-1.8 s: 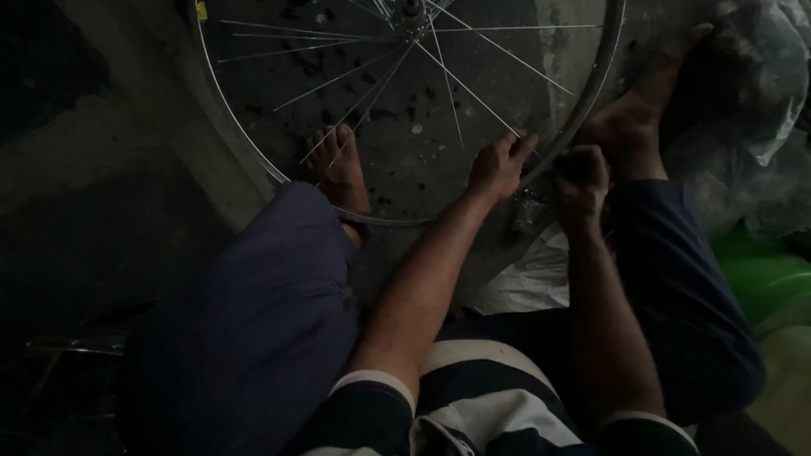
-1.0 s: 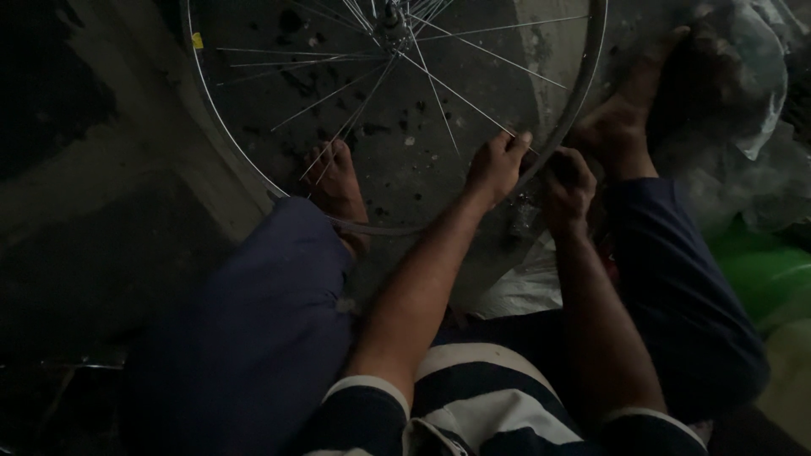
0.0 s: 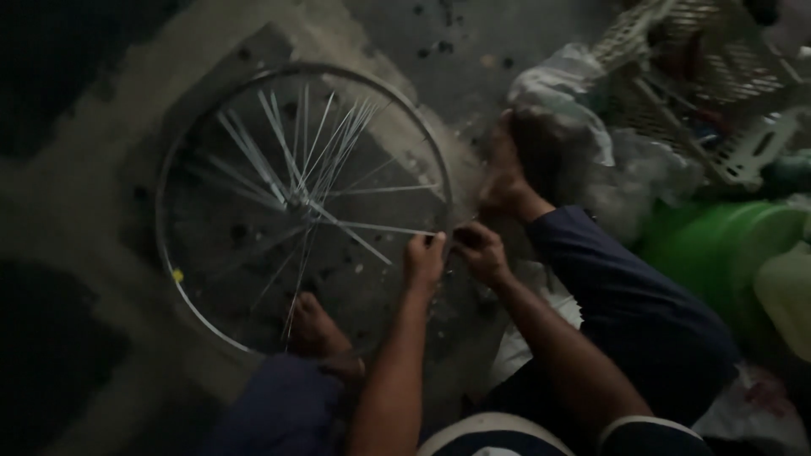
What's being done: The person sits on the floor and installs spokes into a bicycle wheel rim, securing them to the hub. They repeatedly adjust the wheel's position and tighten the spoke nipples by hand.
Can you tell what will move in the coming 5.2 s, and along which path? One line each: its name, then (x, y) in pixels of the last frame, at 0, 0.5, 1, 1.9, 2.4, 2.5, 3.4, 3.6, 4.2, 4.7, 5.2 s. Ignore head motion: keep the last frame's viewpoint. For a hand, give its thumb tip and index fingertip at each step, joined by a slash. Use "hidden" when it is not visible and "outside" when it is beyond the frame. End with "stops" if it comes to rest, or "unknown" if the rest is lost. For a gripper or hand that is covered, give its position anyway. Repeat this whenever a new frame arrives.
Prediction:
bicycle wheel with wire spokes: (304, 209) (308, 205) (301, 204) (292, 205) stops
right hand: (455, 244)/(456, 234) (456, 242)/(458, 230) (485, 243)/(493, 234) (477, 251)/(493, 238) (480, 251)/(492, 243) (477, 250)/(487, 236) (464, 262)/(464, 260) (461, 253)/(463, 248) (475, 227)/(470, 223) stops

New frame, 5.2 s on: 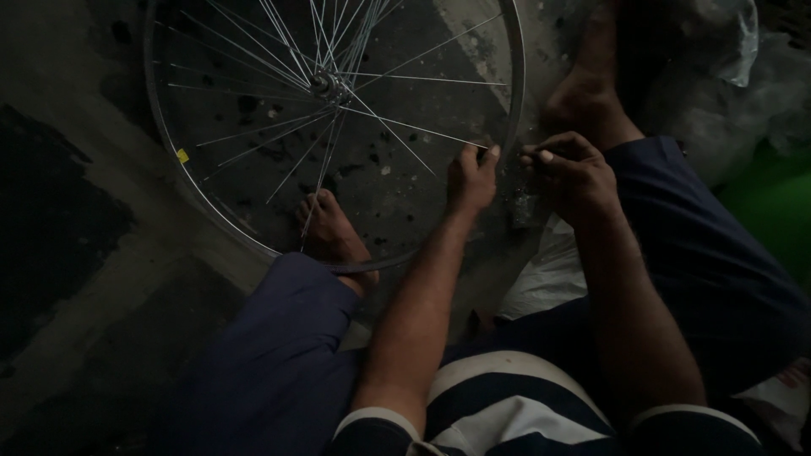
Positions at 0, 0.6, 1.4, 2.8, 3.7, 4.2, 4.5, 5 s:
bicycle wheel with wire spokes: (333, 89) (331, 88) (335, 85) (325, 86) (320, 78) (338, 74) (346, 51) (356, 48)
left hand: (497, 145)/(490, 149) (498, 146)/(492, 154) (471, 143)/(457, 129) (476, 133)/(469, 142) (478, 139)/(465, 126) (474, 147)/(476, 126) (486, 134)/(487, 103) (493, 136)/(498, 109)
right hand: (545, 150)/(545, 142) (537, 154)/(532, 145) (525, 122)/(521, 115) (495, 158)/(502, 150) (494, 160)/(494, 145) (494, 159)/(496, 148) (493, 154)/(498, 142) (503, 151)/(507, 138)

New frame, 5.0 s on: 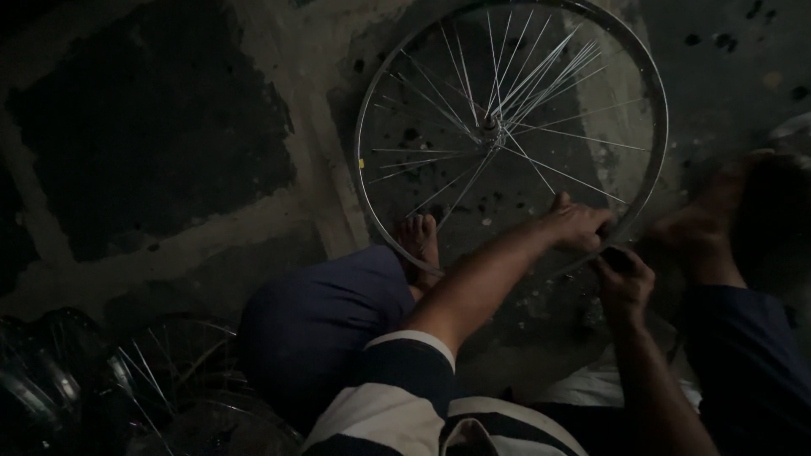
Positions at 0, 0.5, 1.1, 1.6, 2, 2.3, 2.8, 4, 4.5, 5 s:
bicycle wheel with wire spokes: (509, 137) (511, 138) (512, 136) (512, 134) (510, 133) (509, 130) (511, 128) (497, 146) (496, 149) (487, 152)
left hand: (591, 244)/(604, 226) (602, 247)/(610, 224) (604, 245)/(612, 211) (602, 244)/(614, 209) (599, 241)/(613, 210) (596, 210)/(599, 187) (515, 186)/(494, 172) (535, 202)/(538, 202) (460, 152)/(459, 148) (467, 158)/(445, 158)
right hand: (597, 259)/(604, 250) (598, 257)/(608, 249) (598, 255)/(605, 246) (596, 253)/(606, 245) (597, 252)/(605, 244) (611, 242)/(610, 237) (589, 237)/(612, 238) (571, 242)/(559, 250) (553, 254)/(552, 260) (546, 251)/(544, 258)

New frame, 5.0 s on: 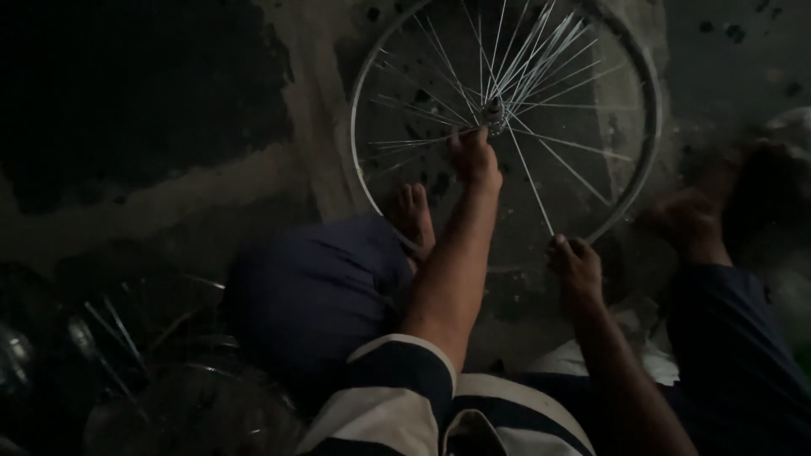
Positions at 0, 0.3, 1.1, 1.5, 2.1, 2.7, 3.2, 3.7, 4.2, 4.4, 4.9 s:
bicycle wheel with wire spokes: (506, 124) (501, 124) (495, 124) (496, 126) (503, 112) (507, 115) (498, 118) (496, 118) (485, 117) stops
left hand: (482, 130)/(458, 127) (469, 161)/(455, 150) (542, 226)/(540, 227) (557, 230)/(555, 231) (576, 220)/(573, 231) (573, 226)/(573, 227) (571, 231)/(570, 230) (571, 228)/(570, 229) (561, 219)/(563, 225) (563, 219)/(563, 227) (559, 211)/(568, 220)
right hand: (559, 237)/(555, 242) (559, 235)/(555, 237) (562, 249)/(576, 230) (592, 246)/(603, 234) (602, 269)/(617, 259) (613, 259)/(619, 252) (608, 266)/(609, 254) (570, 279)/(573, 278) (607, 249)/(605, 246) (646, 246)/(633, 243) (614, 244)/(612, 237)

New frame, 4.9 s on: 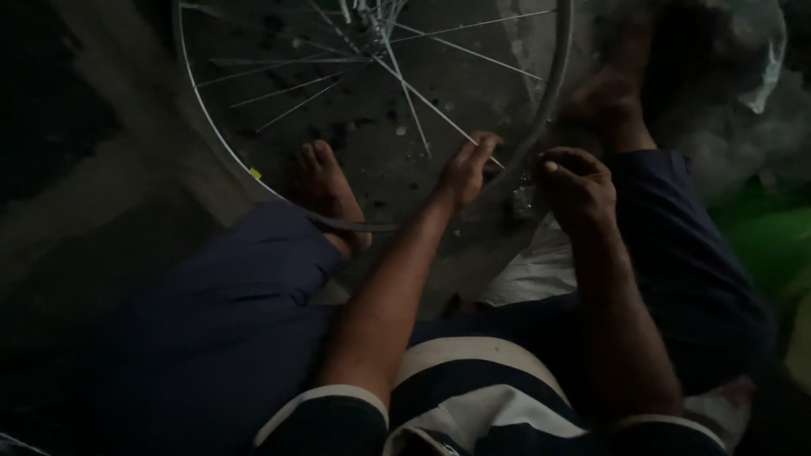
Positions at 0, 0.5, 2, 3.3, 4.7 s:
bicycle wheel with wire spokes: (371, 38) (365, 52) (362, 50) (409, 40) (399, 38)
left hand: (486, 137)/(500, 141) (504, 134)/(505, 135) (503, 131)/(502, 141) (536, 136)/(540, 111) (521, 118)/(514, 107)
right hand: (551, 163)/(547, 154) (531, 166)/(535, 154) (521, 162)/(542, 152) (551, 143)/(556, 131) (538, 158)/(551, 129)

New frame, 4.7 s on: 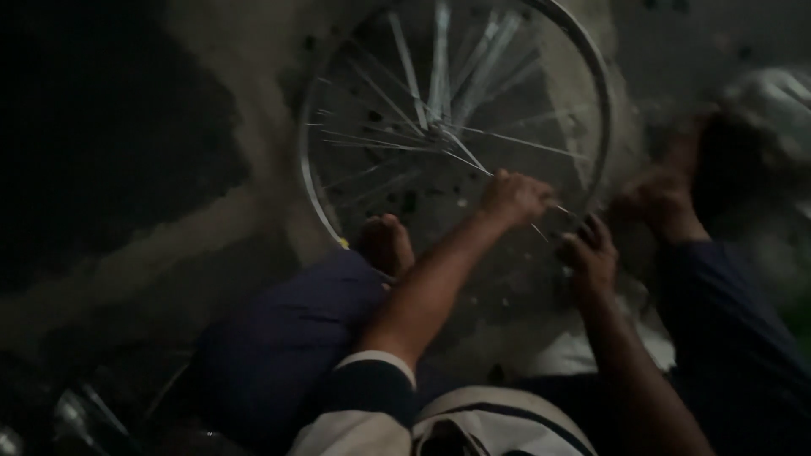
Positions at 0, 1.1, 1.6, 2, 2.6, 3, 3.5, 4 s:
bicycle wheel with wire spokes: (452, 139) (457, 142) (464, 148) (459, 143) (459, 145) (442, 140) (446, 147) (438, 165)
left hand: (555, 203)/(548, 194) (365, 32)/(367, 29) (312, 111)/(308, 98) (314, 104)/(306, 101) (315, 108)/(307, 98) (314, 81)/(308, 75) (546, 215)/(550, 196) (534, 209)/(532, 187)
right hand: (572, 237)/(584, 214) (565, 233)/(590, 211) (571, 243)/(574, 229) (559, 247)/(585, 216) (546, 236)/(578, 213) (542, 234)/(567, 210) (546, 238)/(571, 214) (527, 238)/(563, 211)

